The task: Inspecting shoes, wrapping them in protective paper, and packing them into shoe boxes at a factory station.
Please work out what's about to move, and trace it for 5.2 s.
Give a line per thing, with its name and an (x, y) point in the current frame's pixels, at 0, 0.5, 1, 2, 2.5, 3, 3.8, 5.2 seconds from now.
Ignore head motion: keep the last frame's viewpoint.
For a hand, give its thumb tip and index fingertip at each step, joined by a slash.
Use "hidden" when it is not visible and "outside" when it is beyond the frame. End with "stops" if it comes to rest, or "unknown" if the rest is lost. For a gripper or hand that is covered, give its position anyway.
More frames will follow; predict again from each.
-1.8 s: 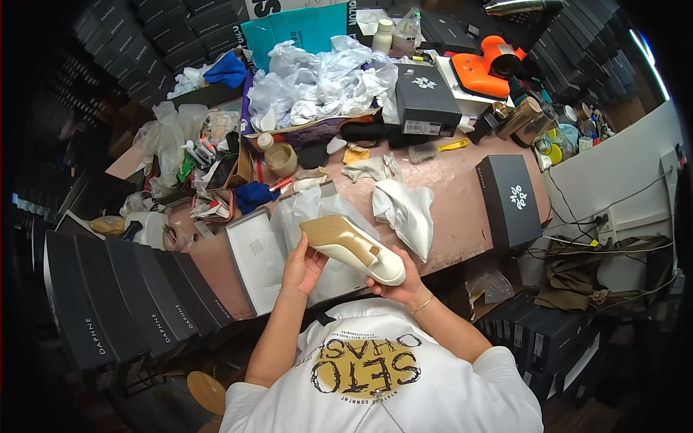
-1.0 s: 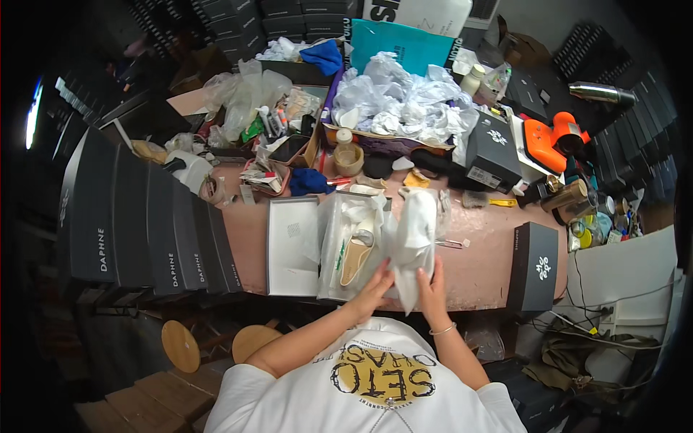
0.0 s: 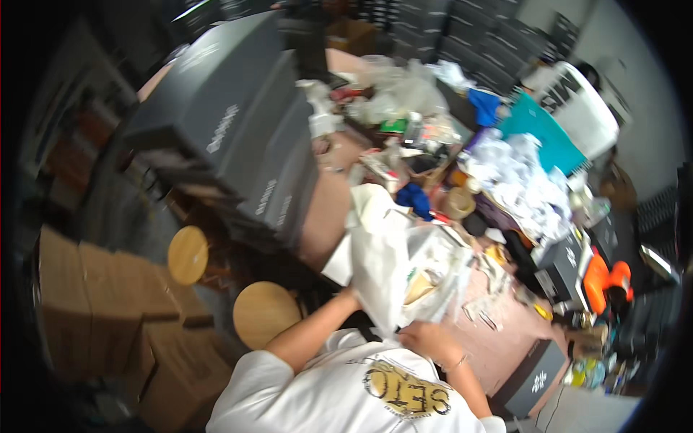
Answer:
white high-heeled shoe: (379, 249) (474, 315) (483, 297) (403, 291) (400, 294) (401, 290) (411, 314) (422, 304)
white protective shoe bag: (379, 260) (386, 240) (434, 248) stops
crumpled paper stuffing wad: hidden (469, 300) (481, 281) (437, 285) (461, 254) stops
white toe shaper insert: hidden hidden hidden (397, 275) (395, 277) (444, 255) (443, 260) (440, 253)
left hand: (384, 277)/(398, 271) (347, 218)/(353, 226) (426, 268)/(420, 258) (386, 264)/(411, 282) (376, 268)/(400, 277) (377, 263)/(398, 276) (401, 258)/(405, 262) (400, 279)/(421, 290)
right hand: (406, 333)/(407, 330) (500, 332)/(491, 324) (486, 336)/(487, 322) (427, 283)/(437, 280) (398, 291)/(401, 280) (431, 278)/(436, 270) (387, 297)/(386, 292) (441, 269)/(445, 263)

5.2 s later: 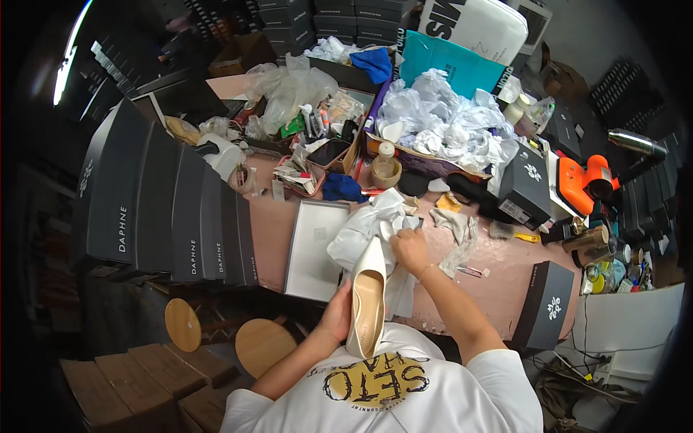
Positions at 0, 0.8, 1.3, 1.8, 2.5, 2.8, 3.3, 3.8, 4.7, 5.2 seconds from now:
white high-heeled shoe: (384, 280) (384, 280) (384, 280) (384, 280) (384, 280) (384, 280) (415, 274) (396, 271) (389, 286) (398, 283)
white high-heeled shoe: (368, 298) (352, 288) (366, 287) (383, 286) (454, 283) (458, 284) (458, 284) (460, 289) (438, 296) (447, 297)
crumpled paper stuffing wad: (409, 223) (394, 222) (364, 272) (388, 268) (462, 269) (466, 276) (466, 276) (470, 270) hidden hidden
white toe shaper insert: (387, 229) (352, 273) hidden hidden hidden hidden hidden hidden hidden hidden
left hand: (345, 277)/(374, 278) (342, 276)/(362, 276) (364, 283)/(358, 270) (374, 277)/(385, 263) (379, 258)/(383, 250) (362, 241)/(360, 238) (387, 282)/(391, 274) (381, 275)/(406, 280) (381, 299)/(400, 315) (389, 295)/(408, 317)
right hand: (394, 244)/(396, 237) (386, 238)/(388, 228) (366, 280)/(371, 261) (387, 273)/(410, 231) (455, 293)/(452, 293) (362, 300)/(374, 282) (388, 333)/(396, 315) (464, 296)/(456, 286) (439, 306)/(421, 309) (447, 304)/(424, 296)

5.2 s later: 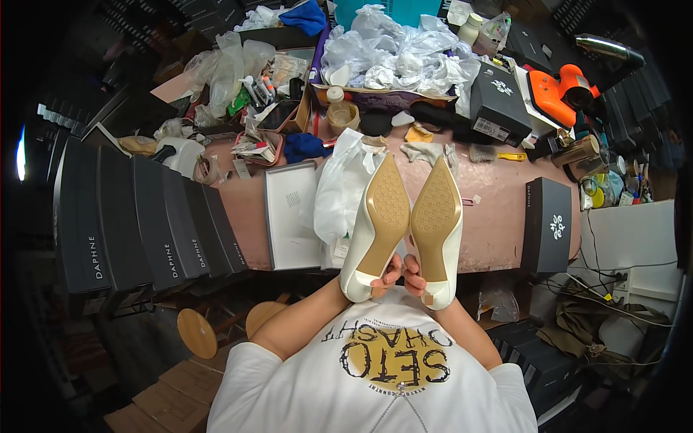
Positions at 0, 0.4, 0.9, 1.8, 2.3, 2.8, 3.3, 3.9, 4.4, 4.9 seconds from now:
white high-heeled shoe: (377, 227) (382, 225) (378, 222) (421, 228) (413, 238) (417, 228) (418, 191) (308, 161) (416, 264) (376, 212)
white high-heeled shoe: (436, 233) (434, 232) (476, 219) (470, 219) stops
white protective shoe bag: (343, 189) (343, 189) (343, 189) (343, 189) (350, 142) (377, 173) (396, 186) (331, 187) (407, 260) (376, 215)
white protective shoe bag: hidden hidden hidden hidden hidden hidden hidden hidden (357, 184) (324, 100)
left hand: (374, 244)/(399, 263) (378, 241)/(398, 257) (372, 237)/(397, 251) (367, 137)/(364, 118) (308, 128)/(297, 127) (340, 202)/(359, 176) (398, 277)/(431, 258) (312, 208)/(307, 191) (377, 217)/(375, 179) (288, 140)/(294, 130)
right hand: (440, 241)/(413, 236) (435, 246)/(414, 247) (476, 230)/(471, 219) (422, 263)/(423, 237) (469, 306)/(427, 247) (418, 249)/(416, 219) (402, 219)/(400, 201) (362, 256)/(359, 235) (417, 268)/(407, 261) (368, 232)/(370, 223)

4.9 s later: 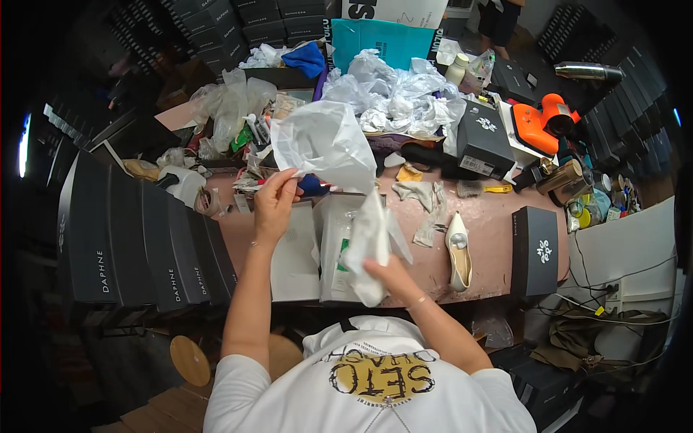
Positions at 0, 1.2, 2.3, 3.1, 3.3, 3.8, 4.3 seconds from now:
white high-heeled shoe: (370, 247) (408, 232) (366, 253) (351, 261) stops
white high-heeled shoe: (459, 252) (459, 252) (459, 252) (459, 252) (459, 252) (430, 291) (420, 274)
white protective shoe bag: (370, 250) (406, 235) (364, 256) (354, 264) stops
white protective shoe bag: (325, 144) (285, 247) (285, 247) (311, 239) (323, 243) (375, 209) (405, 225)
small green card: (343, 255) (343, 255) (278, 130) hidden hidden hidden hidden
left hand: (292, 180)/(297, 171) (263, 264)/(262, 258) (300, 165)/(290, 130) (297, 280)/(280, 257) (290, 269)/(281, 256) (369, 213)/(373, 204) (390, 235)/(391, 229)
right hand: (363, 266)/(364, 258) (410, 248)/(411, 230) (377, 259)/(377, 243) (320, 246)/(316, 244) (380, 256)/(391, 229) (459, 324)/(447, 295) (457, 284)/(430, 276)

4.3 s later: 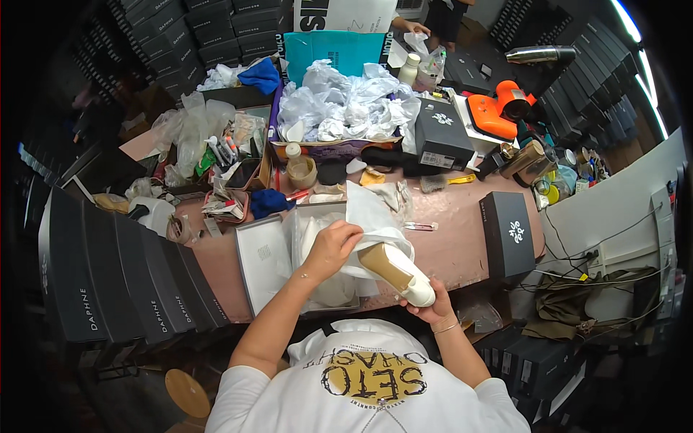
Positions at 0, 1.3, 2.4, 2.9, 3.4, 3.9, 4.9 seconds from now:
white high-heeled shoe: (325, 271) (318, 255) (325, 264) (325, 264) (325, 264) hidden hidden
white high-heeled shoe: (395, 272) (438, 248) (438, 248) (438, 248) (437, 248) (312, 272) (322, 252)
white protective shoe bag: (327, 273) (318, 258) (325, 264) (329, 262) (329, 262) hidden hidden
white protective shoe bag: (374, 227) (438, 248) (438, 248) (438, 248) (437, 248) (317, 279) (322, 260)
translucent white foam sheet: (339, 246) (339, 246) (359, 245) (369, 234) (369, 234) (369, 234) (362, 258)
left hand: (359, 238)/(359, 232) (293, 272)/(288, 271) (339, 284)/(330, 267) (333, 276)/(325, 256) (401, 253)/(417, 261) (298, 265)/(281, 237) (339, 250)/(318, 247)
right hand: (433, 276)/(406, 273) (326, 288)/(332, 271) (378, 231)/(378, 236) (412, 263)/(413, 255) (442, 251)/(428, 242) (348, 304)/(341, 275) (378, 306)/(375, 298)

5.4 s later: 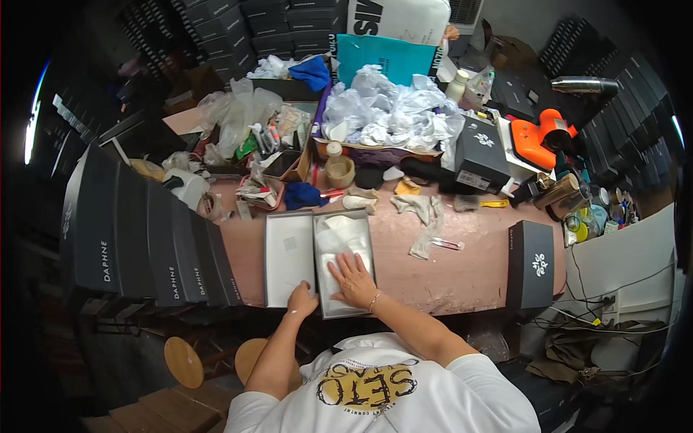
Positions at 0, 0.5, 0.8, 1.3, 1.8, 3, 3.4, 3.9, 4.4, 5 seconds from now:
dark gray shoe box lid with white inside: (290, 259) (360, 249) (346, 264) (447, 264) (554, 273) (552, 263) stops
dark gray shoe box base: (345, 264) (345, 264) (349, 271) (443, 271) (537, 276) (532, 264) stops
translucent white foam sheet: (345, 265) (319, 250) hidden hidden hidden hidden hidden hidden hidden hidden
dark gray shoe box lid with white inside: (88, 220) (88, 220) (88, 220) (88, 220) (88, 220) (384, 261) (293, 286) stops
dark gray shoe box base: (121, 227) (121, 227) (121, 227) (121, 227) (121, 227) (380, 282) (382, 267) stops
shoe wrapped in a white bag: hidden hidden hidden hidden hidden hidden hidden (393, 255) (403, 271) (397, 266)
left hand: (314, 293)/(308, 286) (321, 298)/(332, 294) (333, 283)/(322, 269) (398, 298)/(400, 278) (197, 330)/(164, 316) (352, 267)/(358, 266) (266, 253)/(263, 249) (388, 318)/(398, 302) (372, 309)/(379, 296) (371, 303)/(374, 295)
right hand: (333, 294)/(332, 260) (397, 263)/(380, 260) (376, 267)/(382, 266) (467, 288)/(466, 274) (503, 241)/(508, 224) (411, 268)/(407, 273) (370, 296)/(375, 270) (406, 321)/(402, 316) (426, 265)/(423, 253) (406, 275)/(408, 252)

